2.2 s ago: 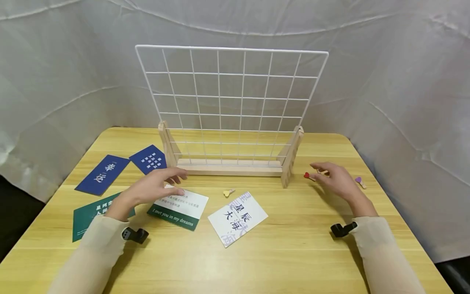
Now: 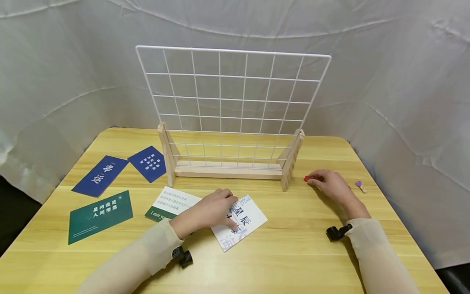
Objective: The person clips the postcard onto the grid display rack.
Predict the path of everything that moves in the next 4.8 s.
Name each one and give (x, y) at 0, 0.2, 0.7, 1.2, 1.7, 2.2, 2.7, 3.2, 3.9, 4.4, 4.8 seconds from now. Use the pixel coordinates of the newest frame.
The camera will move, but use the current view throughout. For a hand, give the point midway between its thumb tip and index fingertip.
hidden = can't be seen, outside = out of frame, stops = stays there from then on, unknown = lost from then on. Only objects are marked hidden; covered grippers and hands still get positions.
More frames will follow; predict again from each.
white postcard with large Chinese characters: (237, 222) (238, 221) (235, 222) (232, 223) (231, 224) (230, 223) (228, 223) (230, 222) (236, 219) (239, 210) (239, 202)
left hand: (239, 214) (240, 214) (239, 215) (234, 217) (233, 221) (231, 223) (229, 222) (229, 221) (235, 205) (236, 195) (234, 188)

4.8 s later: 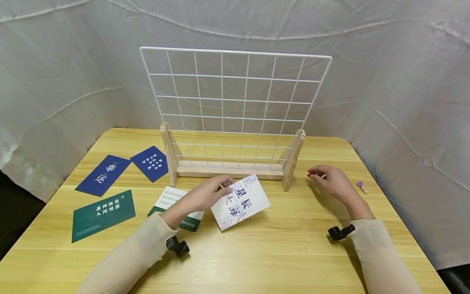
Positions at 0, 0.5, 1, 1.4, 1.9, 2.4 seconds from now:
white postcard with large Chinese characters: (240, 202) (237, 193) (233, 183) (229, 174) (225, 167) (217, 153)
red heart wooden clip: (309, 174) (309, 172) (309, 172) (308, 170) (304, 162) (290, 150)
left hand: (235, 187) (230, 182) (224, 176) (218, 170) (213, 162) (203, 152)
right hand: (311, 174) (311, 172) (310, 171) (309, 167) (306, 161) (291, 149)

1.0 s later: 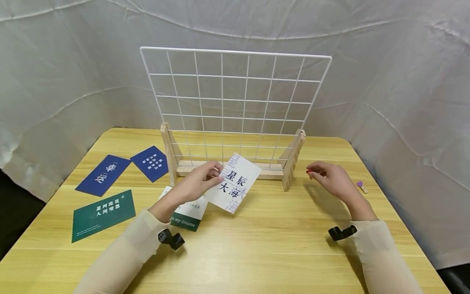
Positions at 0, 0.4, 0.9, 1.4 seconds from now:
white postcard with large Chinese characters: (233, 183) (229, 174) (226, 167) (217, 153)
red heart wooden clip: (309, 172) (308, 170) (304, 162) (290, 150)
left hand: (225, 176) (219, 170) (213, 162) (203, 152)
right hand: (310, 171) (309, 166) (306, 161) (291, 149)

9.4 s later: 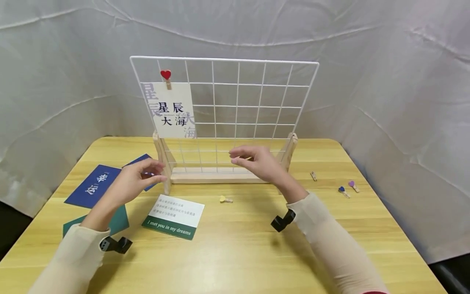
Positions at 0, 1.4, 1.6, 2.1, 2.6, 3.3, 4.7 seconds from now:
left hand: (167, 172) (171, 199) (171, 201) (170, 203) (169, 205) (169, 207) (167, 203)
right hand: (232, 158) (229, 188) (226, 190) (223, 195) (222, 198) (222, 199) (225, 196)

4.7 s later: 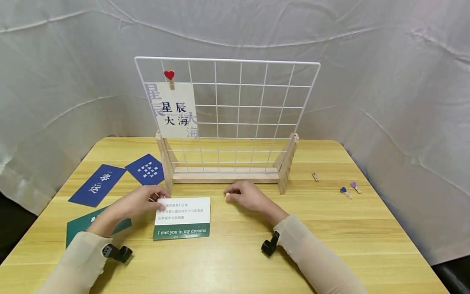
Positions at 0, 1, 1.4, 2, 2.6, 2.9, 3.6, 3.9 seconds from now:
white and green postcard: (182, 218) (183, 211) (184, 207) (184, 200) (193, 187) (198, 179) (205, 161) (206, 154)
yellow heart wooden clip: (228, 197) (232, 193) (233, 190) (236, 175) (237, 158) (239, 150) (238, 134) (239, 129)
left hand: (169, 202) (167, 195) (167, 193) (167, 187) (174, 175) (178, 167) (183, 149) (185, 142)
right hand: (226, 196) (231, 189) (233, 186) (236, 172) (238, 153) (239, 145) (239, 131) (239, 126)

